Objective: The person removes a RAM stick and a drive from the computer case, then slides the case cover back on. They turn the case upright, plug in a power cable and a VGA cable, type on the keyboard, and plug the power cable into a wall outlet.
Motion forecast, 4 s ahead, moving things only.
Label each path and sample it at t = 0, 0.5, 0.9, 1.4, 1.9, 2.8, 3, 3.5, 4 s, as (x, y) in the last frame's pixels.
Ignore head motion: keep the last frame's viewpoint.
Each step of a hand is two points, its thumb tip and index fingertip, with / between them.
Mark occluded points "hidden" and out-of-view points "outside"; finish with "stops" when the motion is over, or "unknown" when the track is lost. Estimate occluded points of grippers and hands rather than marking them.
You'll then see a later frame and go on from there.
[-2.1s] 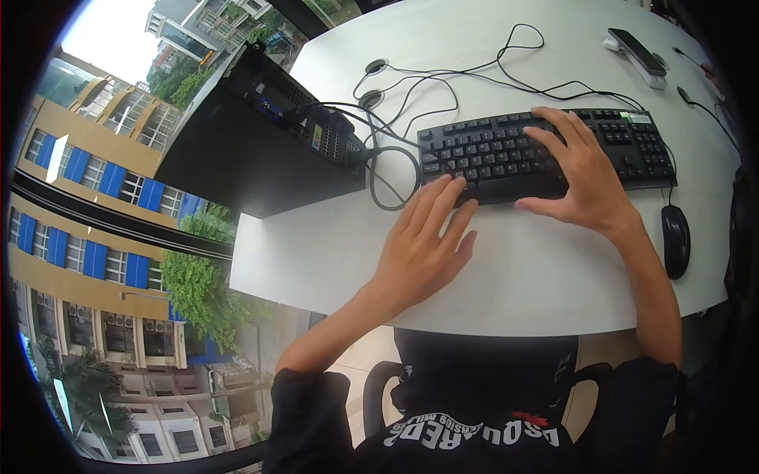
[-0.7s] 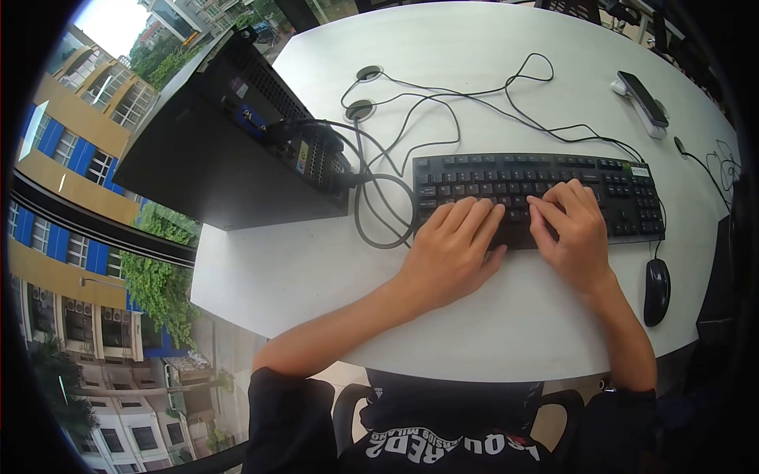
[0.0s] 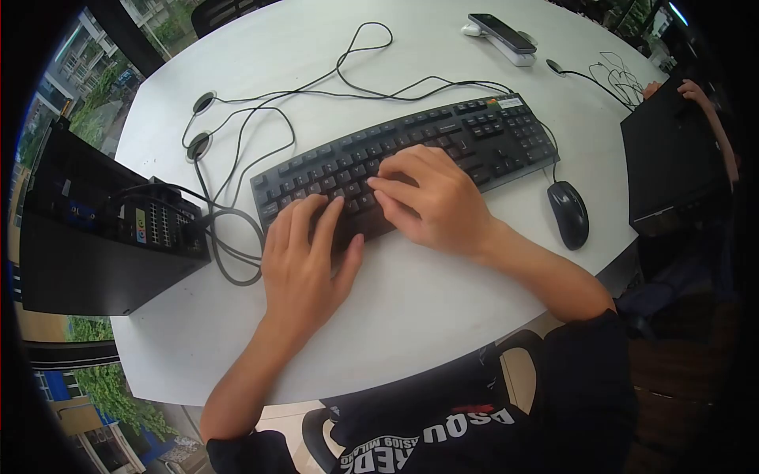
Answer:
left hand: (348, 239)/(340, 196) (348, 241)/(341, 201) (351, 243)/(342, 204) (352, 246)/(344, 207) (349, 244)/(336, 204) (364, 243)/(338, 201) (362, 243)/(337, 201) (361, 243)/(338, 201) (357, 278)/(345, 233)
right hand: (391, 192)/(381, 179) (384, 208)/(376, 187) (382, 216)/(378, 188) (381, 216)/(380, 185) (385, 207)/(377, 181) (386, 202)/(376, 181) (386, 203)/(377, 182) (386, 205)/(375, 185) (410, 218)/(394, 193)

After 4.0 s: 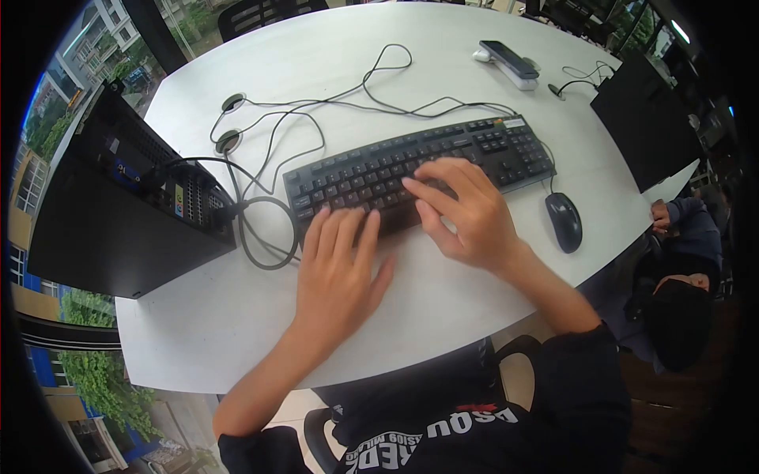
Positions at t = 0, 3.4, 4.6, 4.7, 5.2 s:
black power cable: (243, 204) (333, 284) (429, 356) (435, 359) (446, 375)
left hand: (382, 264)/(377, 221) (354, 300)/(354, 299) (369, 414)/(379, 403) (378, 409)/(390, 403) (343, 390)/(352, 380)
right hand: (432, 211)/(420, 189) (532, 313)/(525, 295) (414, 394)/(408, 397) (413, 408)/(405, 406) (444, 415)/(449, 399)

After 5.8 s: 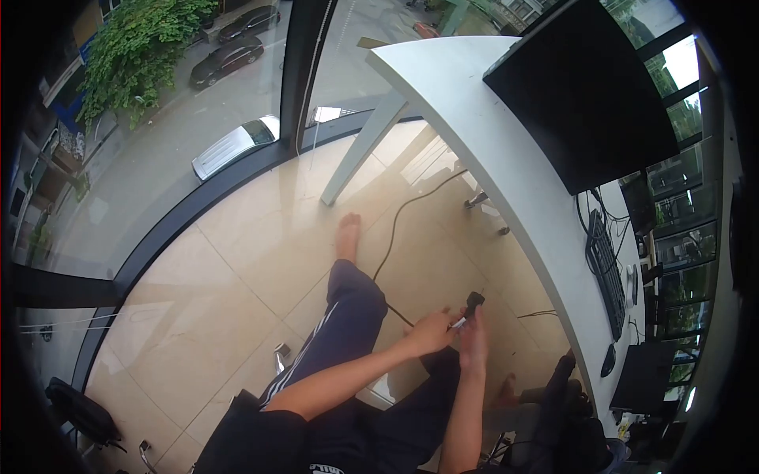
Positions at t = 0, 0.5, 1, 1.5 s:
black power cable: (385, 296) (436, 279) (452, 253) (463, 251)
left hand: (457, 329)/(463, 314) (442, 313)/(444, 298) (441, 345)/(439, 341) (458, 347)/(454, 342)
right hand: (481, 308)/(470, 304) (505, 274)/(498, 274) (532, 199)/(529, 204) (546, 196)/(536, 196)

